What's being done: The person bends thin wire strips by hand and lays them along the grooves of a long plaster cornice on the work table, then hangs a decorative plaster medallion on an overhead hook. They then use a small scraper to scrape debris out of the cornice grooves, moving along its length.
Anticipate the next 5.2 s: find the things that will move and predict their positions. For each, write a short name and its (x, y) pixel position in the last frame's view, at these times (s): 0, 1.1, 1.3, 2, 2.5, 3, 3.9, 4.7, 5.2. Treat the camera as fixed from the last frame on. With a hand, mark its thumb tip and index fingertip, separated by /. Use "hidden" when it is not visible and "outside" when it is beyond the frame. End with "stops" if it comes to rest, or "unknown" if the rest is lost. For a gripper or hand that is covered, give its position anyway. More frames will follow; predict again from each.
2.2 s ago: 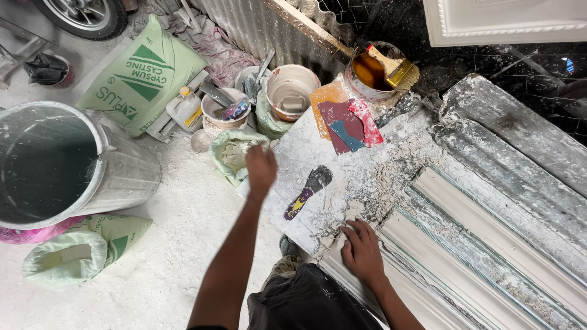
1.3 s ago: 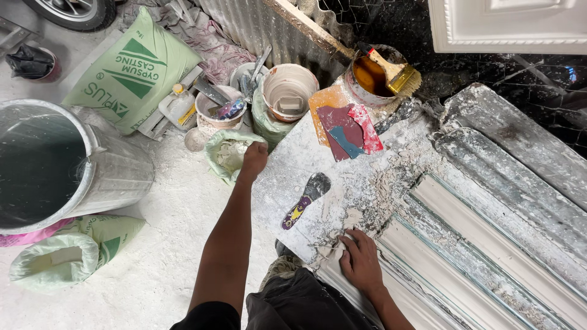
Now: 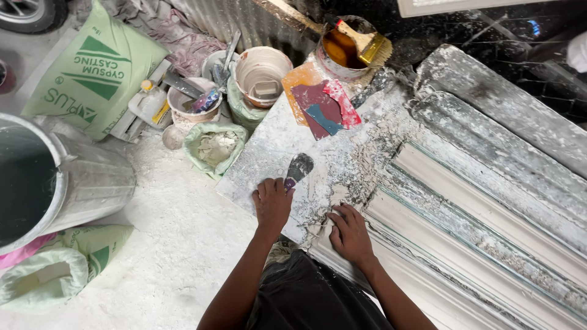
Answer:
small scraper with purple handle: (294, 177) (340, 183) (339, 184) (318, 166) (317, 161) (316, 165) (331, 150) (355, 218) (407, 243)
long plaster cornice: (459, 261) (459, 261) (459, 261) (459, 261) outside outside outside outside outside
left hand: (294, 190)/(281, 178) (344, 190)/(334, 188) (340, 182)/(330, 179) (312, 176)/(302, 170) (315, 174)/(302, 170) (319, 176)/(299, 170) (329, 160)/(311, 154) (353, 229)/(344, 227) (412, 260)/(390, 241)
right hand: (334, 228)/(329, 213) (393, 240)/(413, 218) (411, 254)/(433, 234) (435, 271)/(467, 259) (452, 276)/(474, 267) (455, 273)/(484, 271) (437, 264)/(483, 263) (435, 255)/(461, 226) (422, 249)/(446, 215)

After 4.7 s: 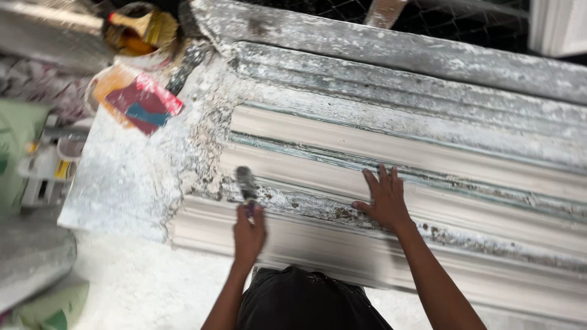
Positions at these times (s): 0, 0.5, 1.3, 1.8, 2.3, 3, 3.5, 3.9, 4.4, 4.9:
small scraper with purple handle: (248, 194) (304, 198) (259, 185) (245, 179) (269, 191) (317, 196) (331, 200) (352, 204) (423, 216) (430, 208)
left hand: (258, 206)/(255, 207) (326, 213)/(301, 203) (279, 190)/(258, 185) (255, 177)/(232, 173) (278, 201)/(270, 191) (301, 206)/(309, 201) (316, 210)/(325, 207) (335, 213)/(344, 209) (412, 225)/(422, 218) (413, 217)/(421, 213)
right hand: (347, 199)/(364, 162) (333, 198)/(347, 157) (329, 194)/(341, 151) (331, 193)/(344, 152) (341, 194)/(354, 154) (401, 249)/(422, 238) (384, 255)/(418, 240) (378, 252)/(413, 238) (369, 252)/(394, 236) (471, 323)/(493, 318)

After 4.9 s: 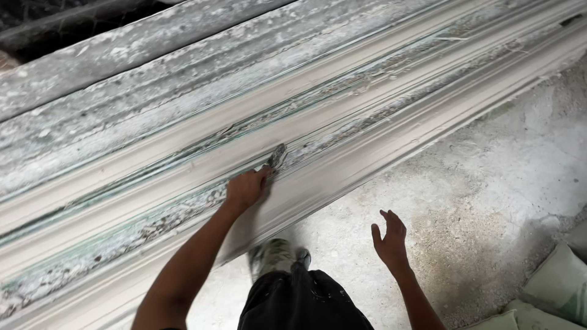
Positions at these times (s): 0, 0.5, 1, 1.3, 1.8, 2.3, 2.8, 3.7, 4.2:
small scraper with purple handle: (273, 160) (255, 174) (303, 163) (340, 146) (336, 146) (308, 156) (320, 157) (416, 114) (421, 111)
left hand: (265, 178)/(271, 169) (250, 189)/(255, 176) (296, 185)/(300, 170) (332, 163)/(338, 154) (328, 162)/(332, 156) (304, 171)/(312, 161) (316, 176)/(320, 164) (414, 128)/(416, 119) (418, 127)/(419, 117)
right hand: (369, 221)/(380, 204) (390, 204)/(395, 192) (395, 169)/(399, 155) (384, 166)/(390, 147) (408, 147)/(412, 130) (424, 110)/(426, 93) (422, 111)/(425, 93) (432, 120)/(440, 102) (432, 126)/(438, 106)

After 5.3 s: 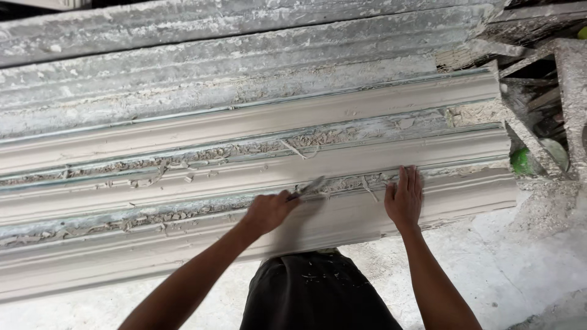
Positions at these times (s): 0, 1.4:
left hand: (291, 205)/(299, 197) (279, 209)/(292, 201)
right hand: (388, 176)/(403, 157) (396, 192)/(401, 169)

